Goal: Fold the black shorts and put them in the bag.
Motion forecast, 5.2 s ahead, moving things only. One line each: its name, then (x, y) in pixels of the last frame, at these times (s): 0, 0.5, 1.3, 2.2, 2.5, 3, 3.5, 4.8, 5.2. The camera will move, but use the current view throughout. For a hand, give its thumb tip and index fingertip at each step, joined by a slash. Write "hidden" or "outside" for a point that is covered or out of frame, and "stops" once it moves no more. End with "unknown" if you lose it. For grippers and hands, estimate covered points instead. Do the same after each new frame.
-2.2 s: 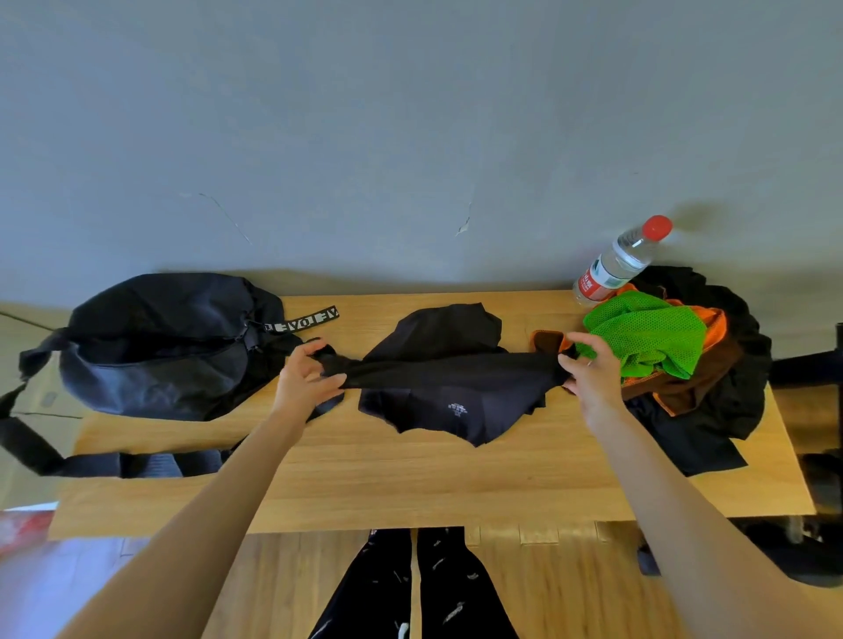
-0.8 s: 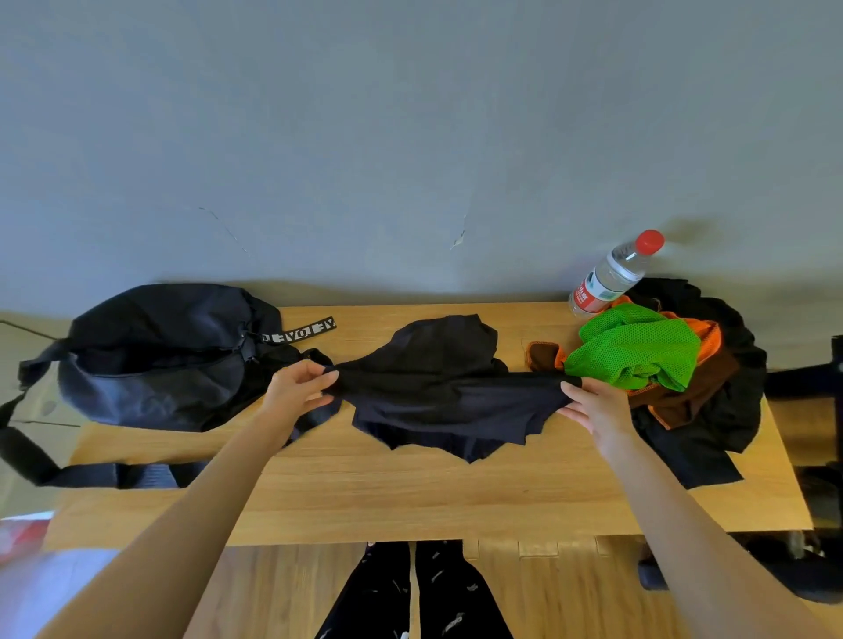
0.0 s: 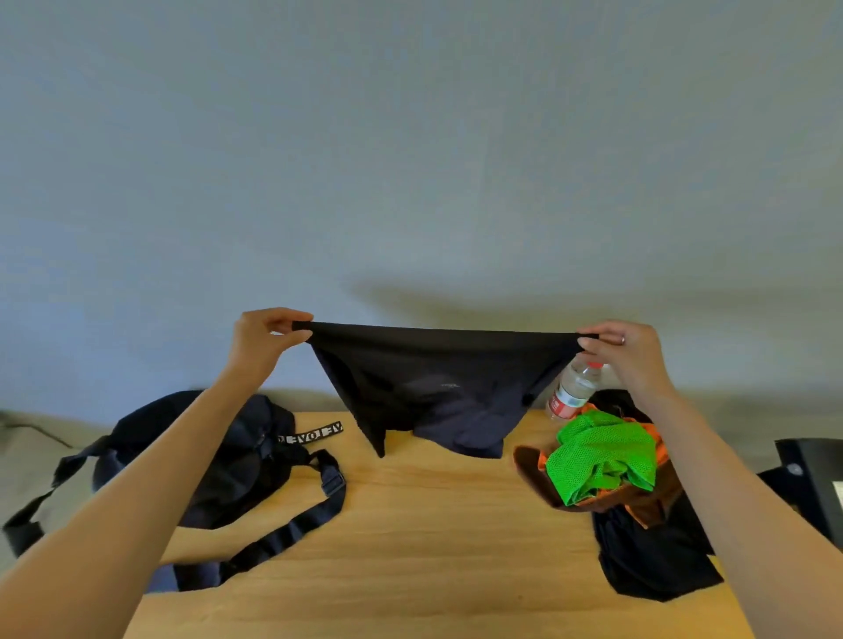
black shorts: (445, 382) (446, 352) (417, 472) (421, 474) (421, 486) (422, 504) (425, 516) (440, 510) (435, 506)
left hand: (309, 333)/(313, 320) (287, 297)/(287, 292) (212, 392)/(213, 391) (311, 409)/(310, 405) (313, 449)/(317, 440) (309, 559)/(313, 550) (318, 558)/(323, 546) (403, 486)/(409, 450) (385, 477)/(411, 446)
right hand: (579, 343)/(577, 336) (606, 291)/(608, 290) (639, 388)/(642, 395) (538, 395)/(537, 393) (538, 428)/(535, 421) (546, 527)/(539, 522) (547, 536)/(531, 534) (480, 518)/(463, 487) (461, 509)/(450, 492)

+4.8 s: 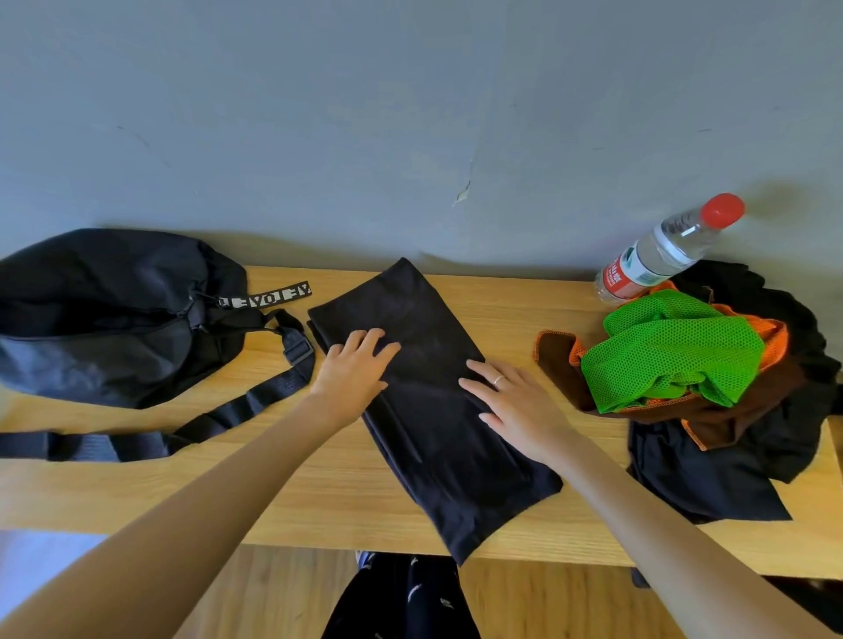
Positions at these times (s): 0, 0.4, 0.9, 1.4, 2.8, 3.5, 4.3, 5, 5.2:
black shorts: (432, 408) (426, 404) (423, 403) (422, 396) (413, 433) (421, 443) (424, 398) (420, 405) (420, 416)
left hand: (386, 376)/(398, 331) (364, 362)/(400, 325) (349, 295)/(331, 276) (349, 288)/(341, 279) (360, 481)/(370, 468) (349, 448)/(366, 449) (372, 339)/(369, 330) (365, 392)/(368, 383) (364, 431)/(369, 423)
right hand: (484, 421)/(466, 382) (461, 412)/(448, 389) (441, 278)/(453, 261) (432, 268)/(433, 263) (489, 451)/(481, 453) (520, 451)/(483, 450) (472, 340)/(476, 335) (488, 388)/(486, 381) (489, 420)/(485, 416)

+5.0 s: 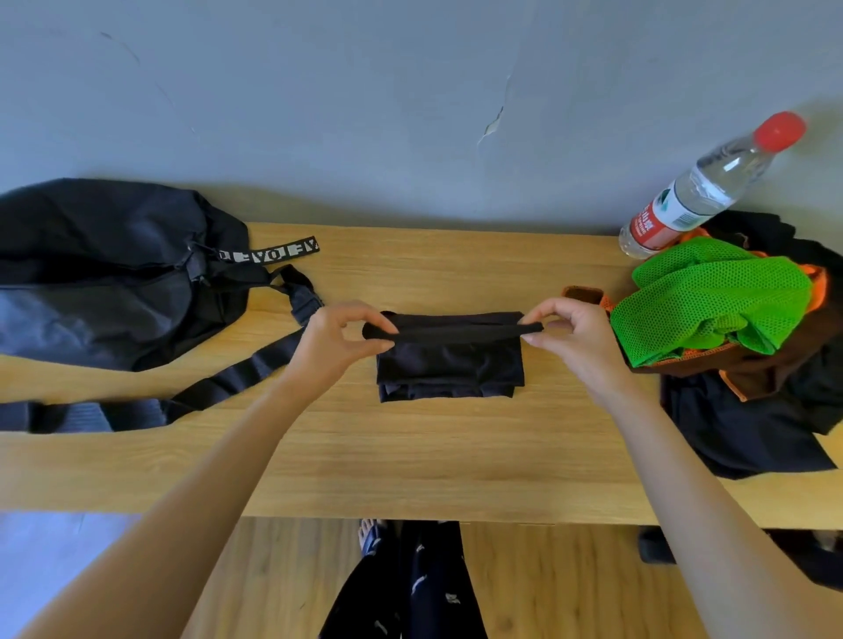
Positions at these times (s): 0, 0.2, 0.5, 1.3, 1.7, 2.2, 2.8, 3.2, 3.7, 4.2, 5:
black shorts: (450, 354) (449, 368) (449, 387) (449, 389) (451, 395) (460, 398) (459, 384) (456, 390) (452, 393) (453, 394) (433, 384)
left hand: (389, 343)/(394, 330) (388, 386)/(394, 375) (391, 424)/(397, 412) (404, 352)/(389, 355) (372, 350)/(372, 359) (434, 381)/(452, 350) (415, 382)/(411, 371) (407, 376)/(414, 355) (393, 363)/(383, 357) (411, 405)/(413, 361) (391, 393)/(410, 357)
right hand: (521, 337)/(521, 328) (522, 372)/(520, 366) (524, 403)/(520, 401) (490, 366)/(497, 347) (493, 370)/(501, 359) (498, 375)/(507, 366) (509, 368)/(519, 364) (506, 371)/(518, 367) (502, 371)/(513, 367) (495, 395)/(508, 346) (488, 400)/(468, 377)

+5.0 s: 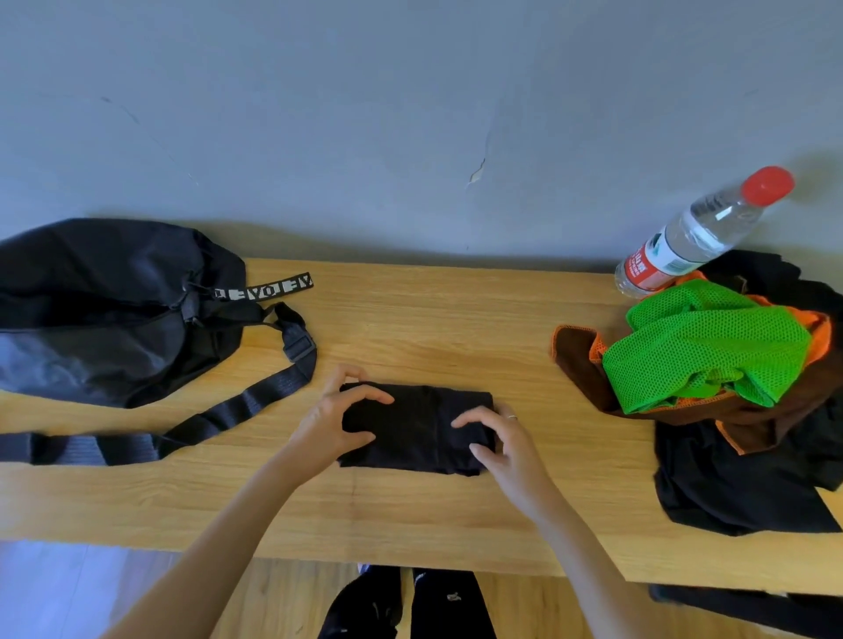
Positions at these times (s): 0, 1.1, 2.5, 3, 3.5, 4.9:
black shorts: (416, 428) (12, 273) (122, 318) (125, 326) hidden hidden
black shoulder bag: (112, 312) (112, 312) (90, 332) (90, 331) (100, 335) (82, 336)
left hand: (375, 435)/(393, 401) outside (115, 311)/(133, 278) (124, 318)/(139, 306) (114, 350)/(152, 340) outside/(70, 357)
right hand: (473, 445)/(451, 422) (87, 309)/(47, 252) (162, 328)/(166, 269) (167, 326)/(165, 311) (168, 327)/(173, 291) (177, 325)/(180, 291)

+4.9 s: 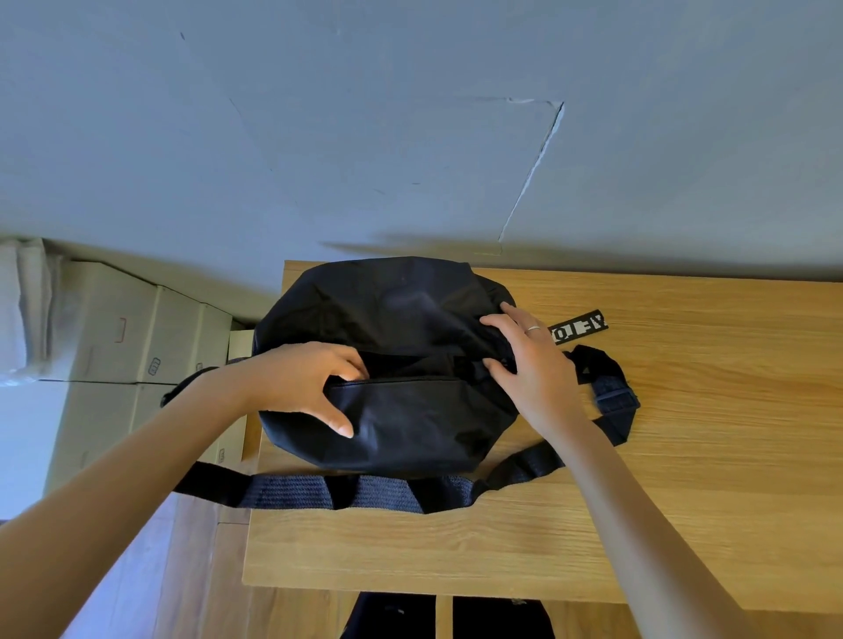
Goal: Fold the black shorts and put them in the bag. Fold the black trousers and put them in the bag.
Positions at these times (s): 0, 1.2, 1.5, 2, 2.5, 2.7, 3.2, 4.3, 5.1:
black shoulder bag: (389, 369) (388, 352) (388, 356) (394, 363) (394, 366) (434, 367) stops
left hand: (360, 428)/(374, 392) (328, 416)/(330, 343) (371, 413)/(376, 363) (362, 422)/(392, 368) (367, 402)/(382, 360) (400, 387)/(413, 339) (661, 390)/(665, 324) outside outside
right hand: (487, 355)/(485, 316) (486, 352)/(490, 313) (437, 377)/(434, 353) (427, 427)/(441, 409) (443, 405)/(440, 371) (484, 391)/(484, 336) (755, 407)/(758, 343) outside outside

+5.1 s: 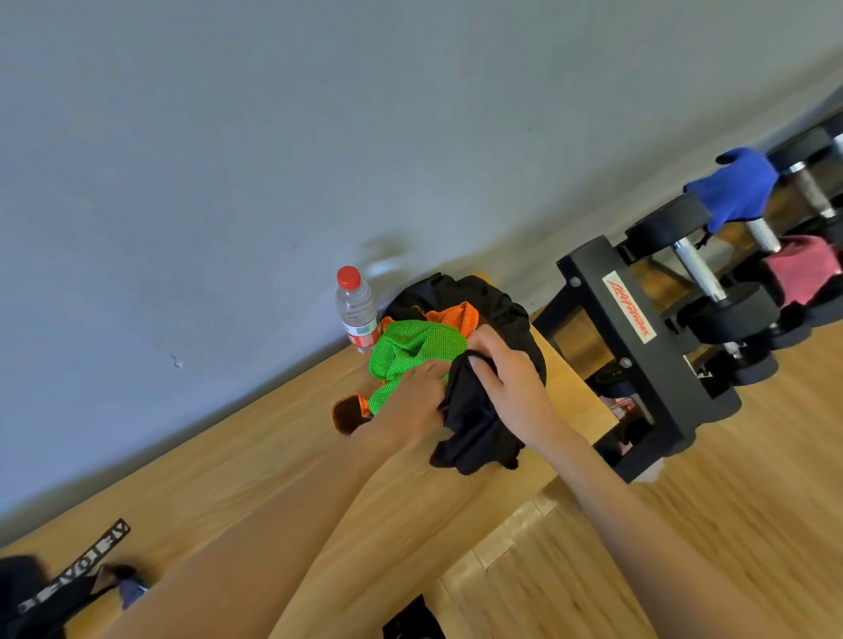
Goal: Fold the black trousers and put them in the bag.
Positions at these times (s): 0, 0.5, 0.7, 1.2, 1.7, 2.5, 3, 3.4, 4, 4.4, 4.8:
black trousers: (477, 422) (420, 432) (226, 545) outside (156, 571) (178, 577) (173, 575) (138, 597) (149, 596) (169, 579) (164, 583)
left hand: (456, 403)/(459, 383) (404, 336)/(407, 337) (346, 366)/(332, 289) (73, 514)/(79, 505) (143, 635)/(177, 608) (133, 635)/outside (137, 616)/(121, 625) outside/(108, 629) outside/(77, 610) outside/(102, 631) outside
right hand: (466, 355)/(465, 352) (442, 246)/(444, 261) (357, 206)/(364, 229) (134, 396)/(148, 407) (224, 596)/(235, 598) (330, 487)/(338, 469) (319, 479)/(322, 482) (324, 464)/(317, 450) (344, 444)/(331, 440) (351, 460)/(335, 453) (348, 464)/(331, 451)

